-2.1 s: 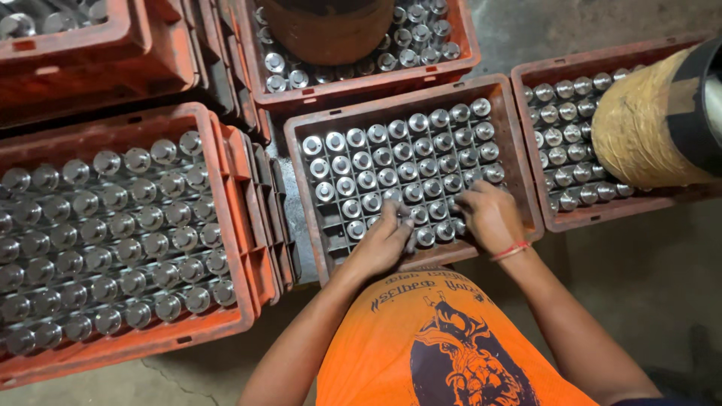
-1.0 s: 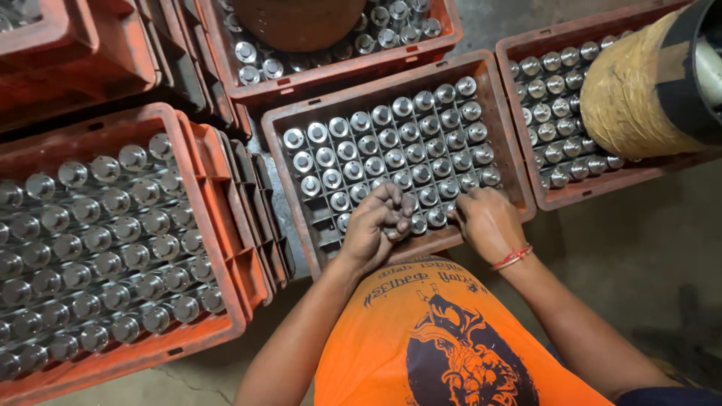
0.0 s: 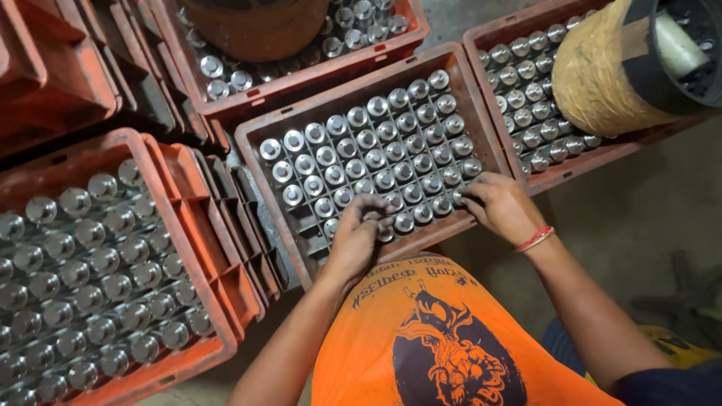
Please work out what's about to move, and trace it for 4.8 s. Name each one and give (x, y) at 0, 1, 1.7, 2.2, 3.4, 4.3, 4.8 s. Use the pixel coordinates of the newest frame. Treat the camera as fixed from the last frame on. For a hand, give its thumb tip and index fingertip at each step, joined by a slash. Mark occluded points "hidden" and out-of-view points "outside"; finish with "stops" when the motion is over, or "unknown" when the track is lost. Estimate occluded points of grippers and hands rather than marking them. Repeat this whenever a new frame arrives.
left hand: (375, 217)/(379, 203) (426, 210)/(418, 184) (399, 206)/(405, 197) (422, 205)/(405, 163) (614, 107)/(643, 72) (641, 50)/(630, 54) outside/(686, 83)
right hand: (464, 202)/(466, 192) (437, 208)/(433, 190) (459, 173)/(455, 171) (434, 202)/(432, 188) (528, 190)/(542, 177) (716, 30)/outside (711, 64)/outside

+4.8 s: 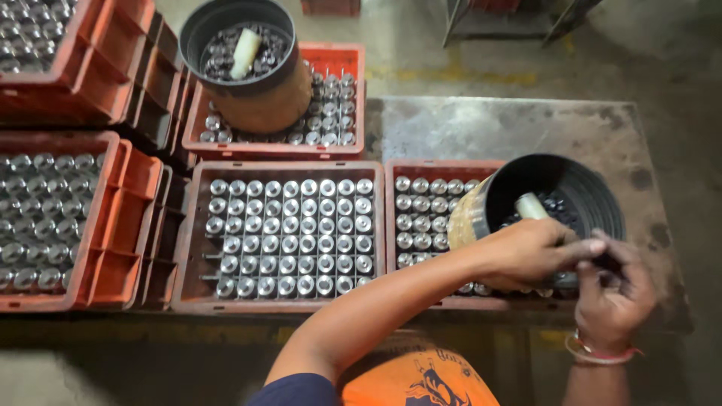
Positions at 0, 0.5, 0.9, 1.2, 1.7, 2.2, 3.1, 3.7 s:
left hand: (592, 250)/(565, 269) (392, 312)/(398, 332) (320, 311)/(327, 312) (305, 285)/(310, 302) (332, 274)/(317, 298) (329, 275)/(325, 293) (337, 265)/(329, 287) (330, 264)/(336, 264)
right hand: (577, 258)/(594, 238) (410, 292)/(408, 277) (379, 227)/(378, 221) (381, 232)/(387, 231) (321, 281)/(316, 258) (383, 195)/(381, 190) (324, 271)/(325, 258) (387, 214)/(391, 214)

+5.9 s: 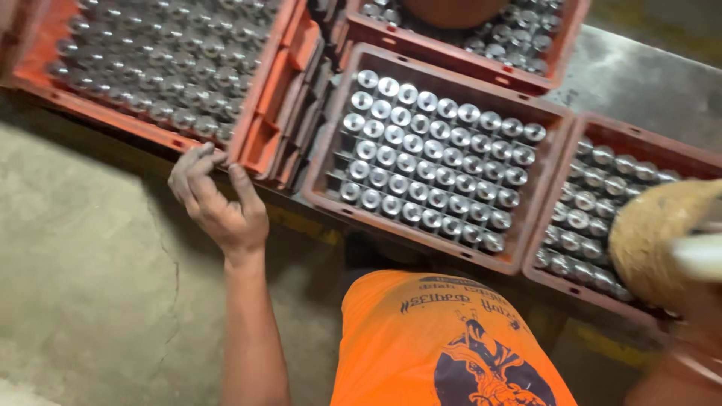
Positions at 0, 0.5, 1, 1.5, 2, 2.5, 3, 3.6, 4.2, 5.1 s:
cream plastic cylindrical tapping tool: hidden (388, 169) (355, 120) (399, 46) (423, 61) (394, 111) (359, 158) (371, 194) (394, 150) (478, 195)
left hand: (239, 160)/(226, 157) (251, 122)/(231, 110) (258, 131)/(246, 117) (257, 134)/(252, 122) (254, 134)/(253, 121) (254, 137)/(252, 123) (255, 137)/(252, 123) (260, 140)/(253, 123) (259, 137)/(249, 117) (426, 125)/(432, 126)

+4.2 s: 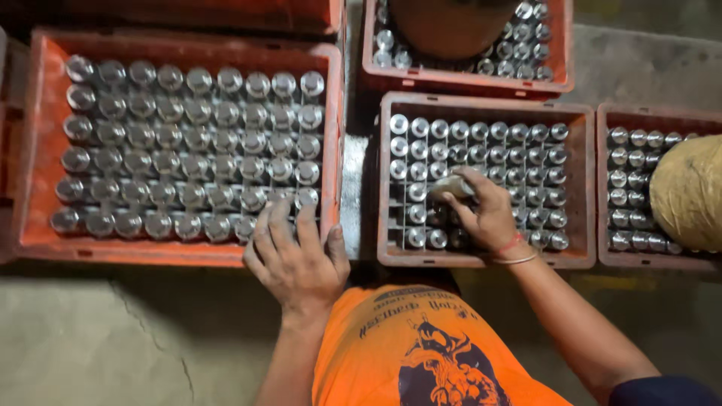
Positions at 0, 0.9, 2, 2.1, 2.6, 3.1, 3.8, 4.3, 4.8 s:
cream plastic cylindrical tapping tool: (451, 188) (534, 207) (537, 156) (547, 141) (456, 116) (536, 127) (478, 199) (529, 228) (521, 227)
left hand: (336, 223)/(306, 202) (442, 150)/(447, 148) (422, 171)/(437, 149) (420, 181)/(435, 155) (306, 216)/(281, 191) (320, 214)/(290, 190) (341, 219)/(295, 186) (335, 227)/(307, 187) (336, 229)/(311, 189)
right hand: (456, 192)/(460, 172) (531, 205)/(566, 184) (530, 170)/(569, 147) (526, 156)/(560, 137) (461, 118)/(479, 86) (506, 129)/(536, 96) (486, 203)/(502, 169) (502, 235)/(522, 206) (516, 235)/(534, 207)

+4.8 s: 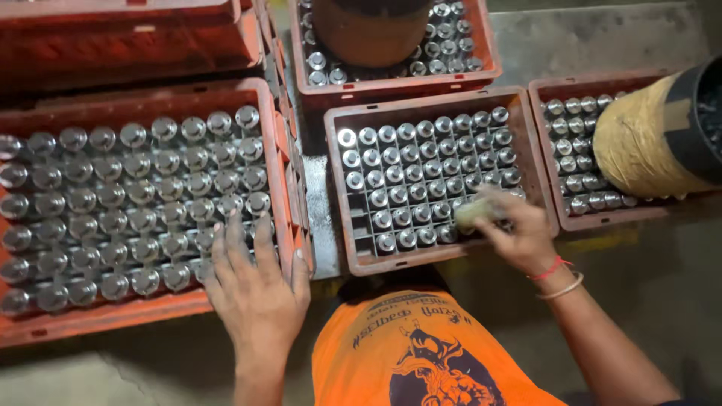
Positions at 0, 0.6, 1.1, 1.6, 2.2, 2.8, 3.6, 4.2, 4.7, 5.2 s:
cream plastic cylindrical tapping tool: (478, 212) (453, 176) (438, 138) (510, 87) (507, 136) (502, 181) (522, 201) (547, 143) (509, 112) (499, 111)
left hand: (297, 252)/(263, 218) (302, 235)/(257, 198) (330, 89)/(312, 80) (308, 83)/(299, 75) (308, 79)/(296, 76) (306, 80)/(292, 78) (308, 83)/(292, 81) stops
right hand: (476, 220)/(486, 190) (452, 182)/(461, 160) (448, 134)/(457, 103) (477, 100)/(499, 69) (487, 144)/(503, 112) (489, 190)/(497, 166) (518, 208)/(530, 186) (513, 158)/(527, 134) (504, 117)/(520, 88) (509, 106)/(529, 73)

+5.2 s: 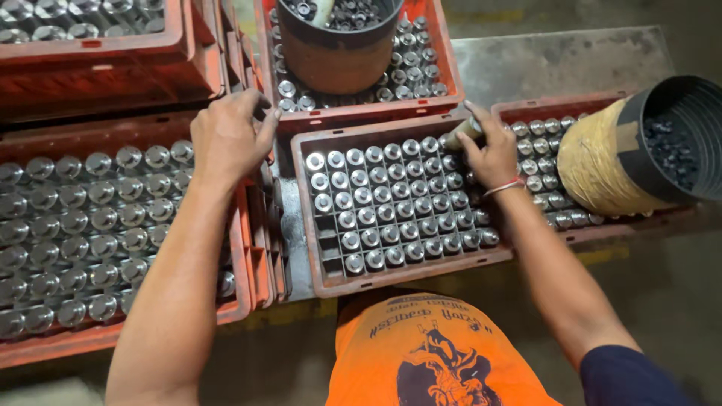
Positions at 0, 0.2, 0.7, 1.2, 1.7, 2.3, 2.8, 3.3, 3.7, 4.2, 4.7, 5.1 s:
cream plastic cylindrical tapping tool: (464, 133) (498, 135) (506, 170) (483, 224) (525, 193) (497, 144) (509, 152) (596, 283) (691, 294) (721, 268) outside (607, 253)
left hand: (277, 113)/(261, 110) (276, 111)/(263, 110) (276, 115)/(261, 113) (279, 129)/(262, 120) (285, 131)/(267, 125) (286, 129)/(267, 121) (287, 135)/(270, 122) (458, 169)/(469, 143) (633, 161)/(623, 164) (630, 155)/(625, 153) (513, 166)/(516, 169) (439, 222)/(434, 216)
right hand: (473, 129)/(489, 98) (486, 136)/(494, 115) (486, 176)/(503, 151) (484, 229)/(496, 203) (510, 199)/(523, 183) (493, 146)/(516, 127) (503, 157)/(529, 130) (601, 276)/(629, 264) (692, 287)/outside outside outside (598, 258)/(615, 226)

